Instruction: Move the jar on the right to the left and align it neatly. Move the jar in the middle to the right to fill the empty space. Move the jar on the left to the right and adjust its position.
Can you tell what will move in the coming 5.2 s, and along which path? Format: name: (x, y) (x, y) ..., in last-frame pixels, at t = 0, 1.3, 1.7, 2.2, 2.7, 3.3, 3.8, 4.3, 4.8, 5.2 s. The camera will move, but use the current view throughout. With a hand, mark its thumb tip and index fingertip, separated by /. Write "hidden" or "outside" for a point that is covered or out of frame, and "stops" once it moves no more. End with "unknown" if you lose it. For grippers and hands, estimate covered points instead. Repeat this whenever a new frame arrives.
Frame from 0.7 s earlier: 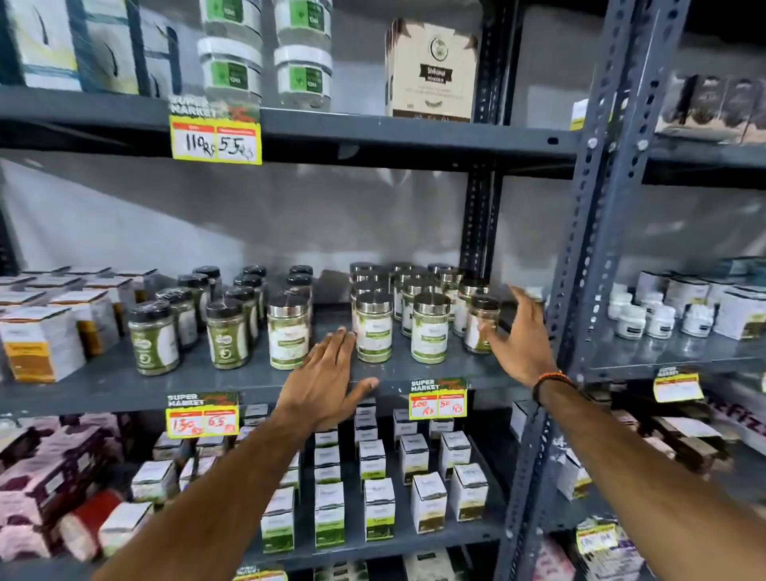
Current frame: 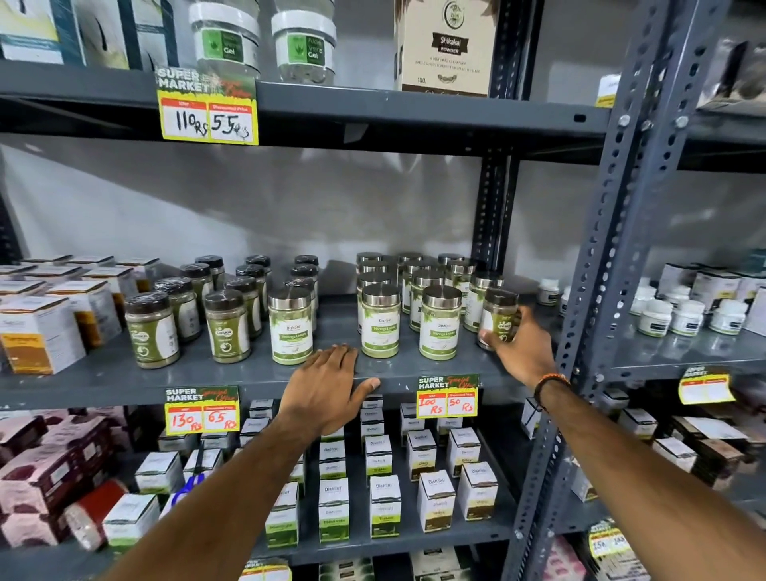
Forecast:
small olive-green jar with dark lid: (498, 320) (239, 343) (232, 342) (240, 338) stops
white-and-green labeled jar with silver lid: (291, 326) (291, 326) (291, 326) (291, 326) (291, 326) (296, 325) (344, 312) (503, 301) (511, 331) (505, 328)
left hand: (374, 377)/(351, 347) (132, 369)/(123, 339) (114, 370)/(104, 359) (123, 373)/(119, 359) (122, 372)/(117, 357) (119, 372)/(117, 358) (147, 348)/(130, 317) (355, 338)/(333, 307) (366, 369)/(344, 345) (365, 368)/(344, 346)
right hand: (482, 335)/(503, 315) (215, 366)/(251, 329) (210, 363)/(244, 328) (214, 361)/(249, 329) (271, 335)/(298, 312) (276, 358)/(304, 329) (325, 346)/(351, 319) (478, 333)/(504, 305) (492, 357)/(515, 338) (486, 360)/(513, 340)

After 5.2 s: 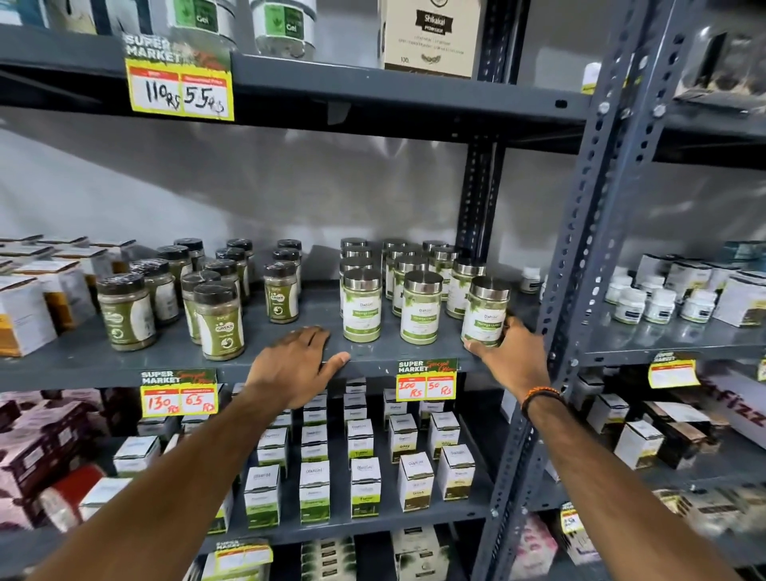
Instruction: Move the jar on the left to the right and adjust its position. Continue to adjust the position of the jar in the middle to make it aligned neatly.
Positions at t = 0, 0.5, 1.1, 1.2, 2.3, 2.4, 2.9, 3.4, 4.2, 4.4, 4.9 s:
small olive-green jar with dark lid: (219, 321) (219, 321) (219, 321) (219, 321) (219, 321) (219, 321) (219, 320) (270, 310) stops
left hand: (345, 351)/(326, 330) (344, 352)/(324, 331) (345, 352)/(324, 331) (345, 352)/(324, 331) (115, 325)/(89, 287) (102, 336)/(71, 302) (119, 355)/(102, 340) stops
right hand: (465, 345)/(492, 326) (465, 335)/(483, 321) (467, 338)/(483, 321) (467, 339)/(485, 321) (219, 341)/(259, 304) (210, 346)/(254, 305) (203, 352)/(227, 325) (251, 337)/(278, 316) (251, 341)/(279, 324) stops

